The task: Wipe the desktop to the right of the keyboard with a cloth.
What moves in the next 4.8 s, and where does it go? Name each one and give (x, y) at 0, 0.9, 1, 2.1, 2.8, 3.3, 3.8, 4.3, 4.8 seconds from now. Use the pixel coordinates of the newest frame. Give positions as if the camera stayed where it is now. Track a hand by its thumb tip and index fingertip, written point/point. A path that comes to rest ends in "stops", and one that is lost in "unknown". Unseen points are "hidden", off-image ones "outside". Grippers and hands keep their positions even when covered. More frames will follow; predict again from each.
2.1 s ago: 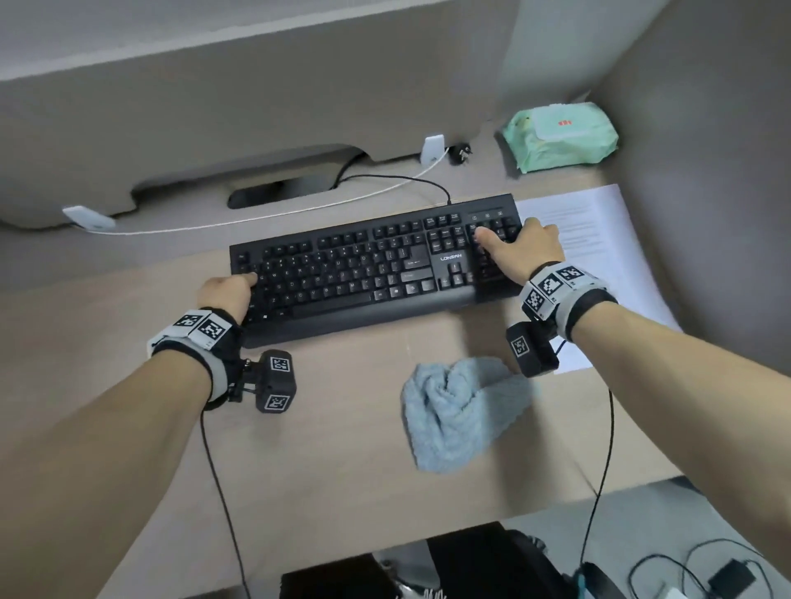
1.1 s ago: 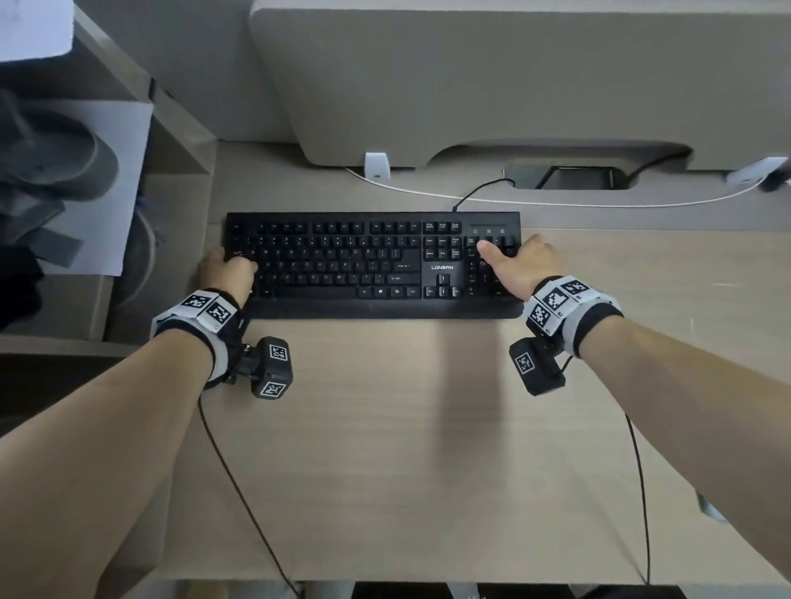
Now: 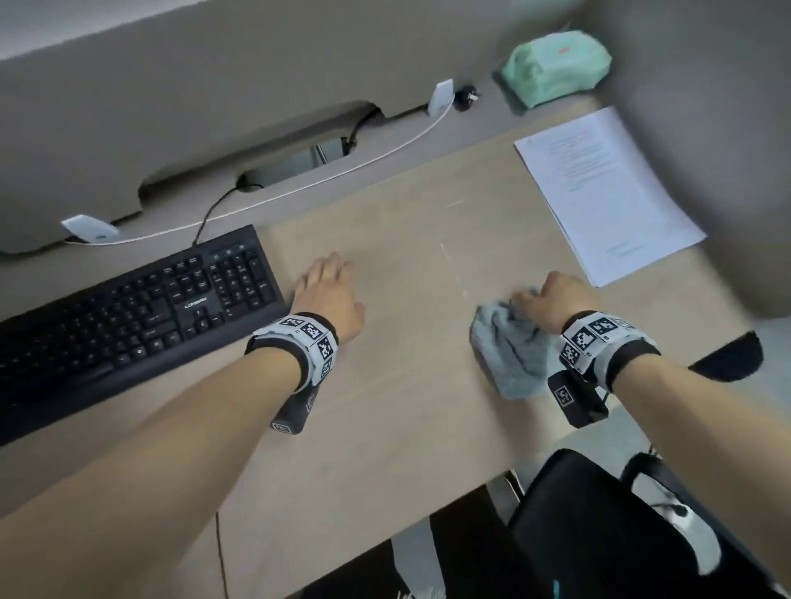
light blue cloth: (513, 346) (468, 248) (432, 273) (421, 191) (320, 265) (310, 225) (322, 280) (364, 307) (474, 264)
left hand: (358, 302)/(348, 261) (378, 306)/(377, 265) (378, 306)/(377, 264) (385, 298)/(369, 258) (265, 291)/(249, 274) (276, 288)/(266, 266) (278, 287)/(269, 268) (318, 287)/(313, 264) (397, 273)/(392, 251)
right hand: (516, 293)/(546, 296) (453, 269)/(466, 234) (428, 300)/(425, 255) (418, 228)/(409, 185) (348, 287)/(314, 273) (331, 247)/(301, 225) (347, 307)/(304, 282) (389, 345)/(351, 309) (477, 310)/(471, 269)

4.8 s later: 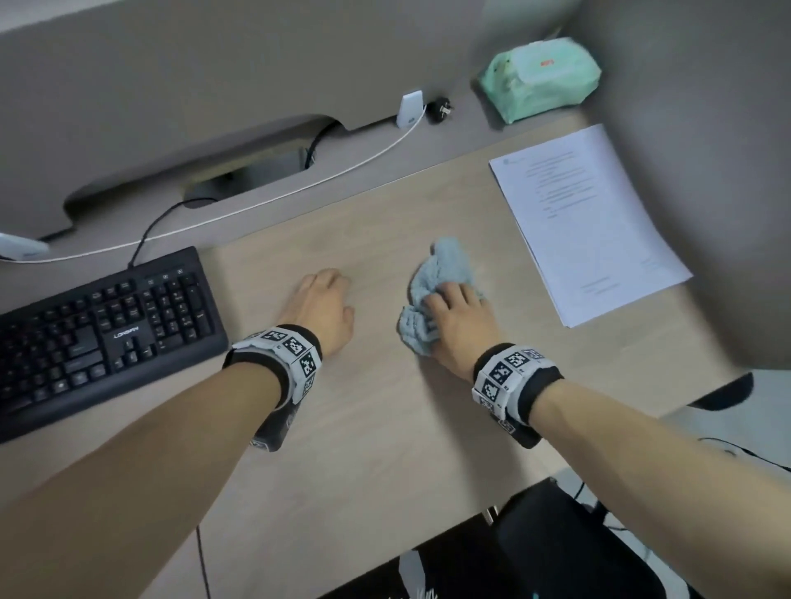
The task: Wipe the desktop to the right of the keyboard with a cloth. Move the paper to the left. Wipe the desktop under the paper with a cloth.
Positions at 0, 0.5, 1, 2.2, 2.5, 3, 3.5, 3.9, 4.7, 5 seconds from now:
light blue cloth: (436, 296) (455, 383) (455, 383) (455, 383) (455, 383) (455, 383) (453, 334) (462, 277) (516, 237) (518, 171)
stack of printed white paper: (585, 225) (585, 225) (564, 222) (390, 233) (295, 284) (296, 287) (289, 267) stops
left hand: (347, 308)/(345, 280) (460, 319)/(442, 328) (548, 240)/(541, 247) (346, 253)/(346, 244) (241, 305)/(248, 304) (257, 284)/(243, 284) (391, 298)/(388, 262) (399, 277)/(391, 244) (397, 258)/(402, 234) (399, 264)/(402, 234)
right hand: (435, 348)/(432, 303) (567, 266)/(573, 267) (636, 249)/(654, 236) (473, 235)/(461, 218) (368, 289)/(355, 275) (429, 310)/(439, 299) (448, 360)/(460, 326) (448, 320)/(446, 284) (512, 282)/(503, 245) (491, 199)/(502, 170)

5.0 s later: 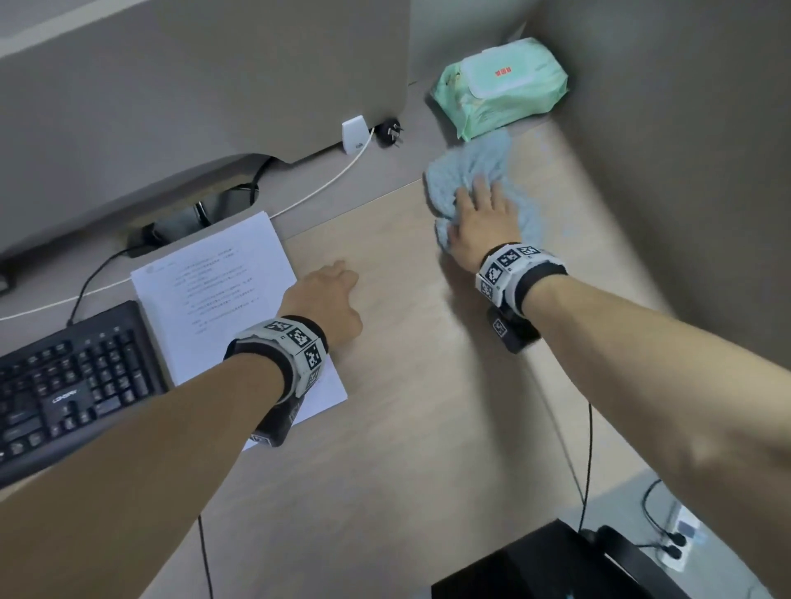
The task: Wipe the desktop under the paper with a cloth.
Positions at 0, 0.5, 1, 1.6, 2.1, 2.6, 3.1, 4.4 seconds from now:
light blue cloth: (480, 195) (457, 179) (528, 229) (617, 359) (692, 394) (638, 428) (483, 449) (518, 242)
left hand: (347, 309)/(354, 272) (348, 315)/(355, 268) (353, 323)/(356, 276) (450, 362)/(456, 312) (454, 377)/(467, 323) (442, 384)/(465, 326) (429, 393)/(454, 341) (438, 326)/(435, 278)
right hand: (451, 228)/(464, 193) (430, 211)/(441, 182) (505, 271)/(517, 228) (570, 388)/(596, 352) (646, 422)/(685, 380) (608, 467)/(629, 422) (488, 504)/(480, 467) (509, 280)/(503, 245)

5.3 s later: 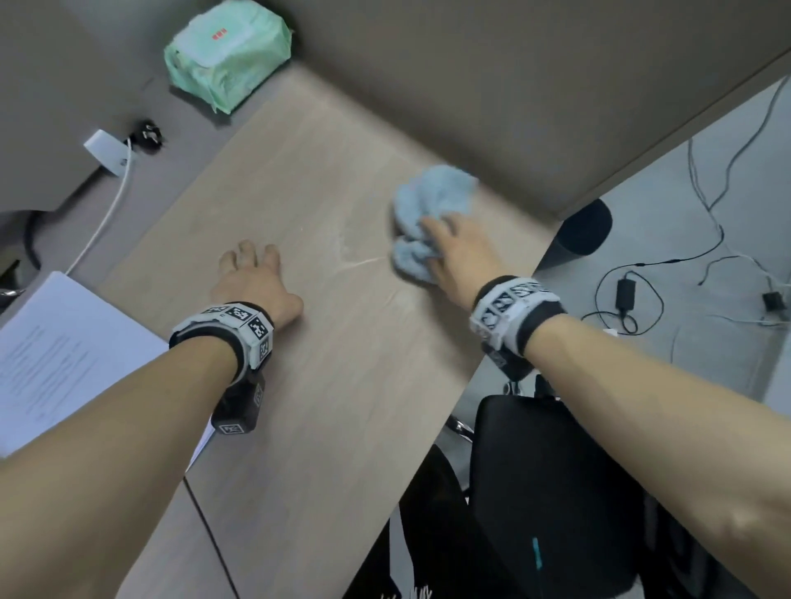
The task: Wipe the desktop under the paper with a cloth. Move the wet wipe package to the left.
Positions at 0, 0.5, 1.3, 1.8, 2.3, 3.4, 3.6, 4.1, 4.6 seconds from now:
light blue cloth: (433, 220) (442, 188) (339, 110) (344, 117) (335, 111) (257, 72) (273, 114) (292, 142) (352, 119)
green wet wipe package: (227, 52) (227, 52) (227, 52) (238, 44) (210, 146) (127, 240) (125, 239) (122, 235) (218, 137)
left hand: (289, 302)/(271, 252) (288, 301)/(271, 244) (256, 146)/(199, 115) (248, 84)/(183, 19) (204, 172)/(161, 139) (128, 274)/(69, 256) (129, 275)/(70, 258) (127, 273)/(75, 255) (211, 176)/(164, 138)
right hand: (431, 257)/(428, 232) (443, 229)/(433, 208) (354, 151)/(333, 133) (360, 161)/(333, 133) (352, 157)/(329, 128) (272, 119)/(242, 90) (276, 159)/(246, 125) (303, 191)/(265, 157) (358, 151)/(349, 130)

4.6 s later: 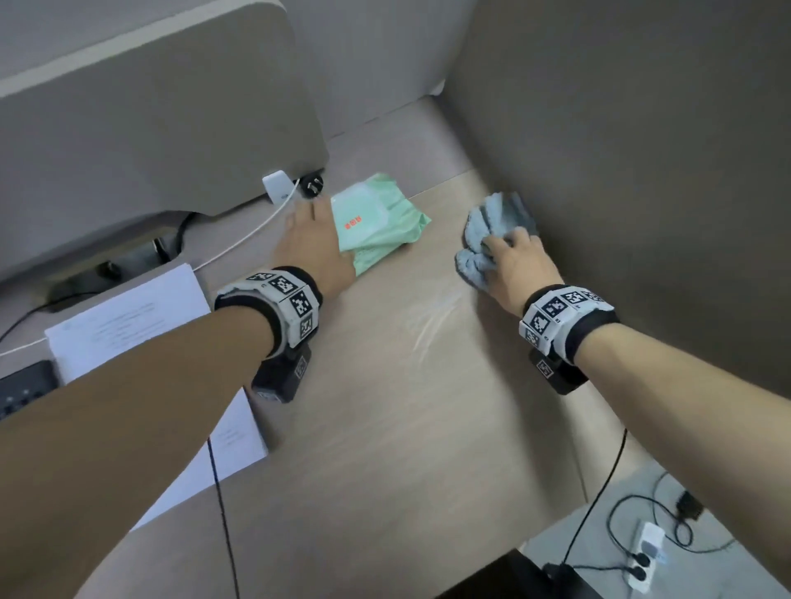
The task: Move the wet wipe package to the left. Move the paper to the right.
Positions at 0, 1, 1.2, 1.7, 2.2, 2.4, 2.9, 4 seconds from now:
light blue cloth: (494, 240) (460, 255) (369, 295) (322, 370) stops
stack of printed white paper: (154, 377) (154, 377) (154, 377) (154, 377) (156, 391) (151, 389) (70, 335) (33, 353)
green wet wipe package: (368, 224) (422, 157) stops
left hand: (345, 255)/(324, 207) (362, 204)/(335, 159) (238, 280)/(213, 260) (88, 461)/(73, 478) (103, 469)/(110, 478) (118, 461)/(120, 467) (4, 407)/(4, 382) outside
right hand: (486, 277)/(487, 252) (450, 276)/(458, 250) (362, 314)/(368, 281) (216, 405)/(256, 382) (221, 415)/(224, 416) (230, 422)/(223, 422) (199, 421)/(158, 429) (139, 339)/(134, 335)

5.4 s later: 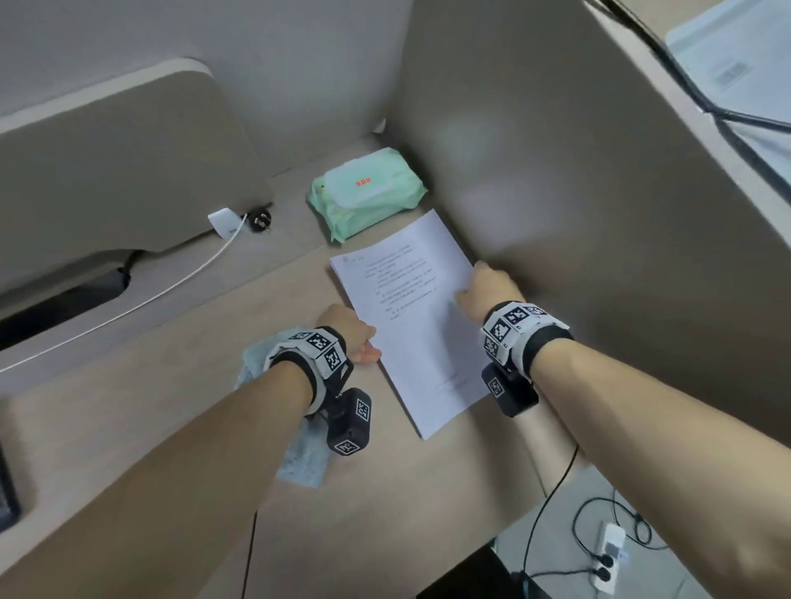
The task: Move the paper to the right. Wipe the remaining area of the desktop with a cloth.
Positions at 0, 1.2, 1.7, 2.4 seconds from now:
light blue cloth: (284, 408) (248, 365) (133, 436) outside
stack of printed white paper: (418, 319) (396, 333) (396, 333) hidden
left hand: (373, 332)/(370, 332) outside outside outside
right hand: (466, 293)/(477, 283) (229, 408)/(233, 374) (138, 475)/(110, 432) outside

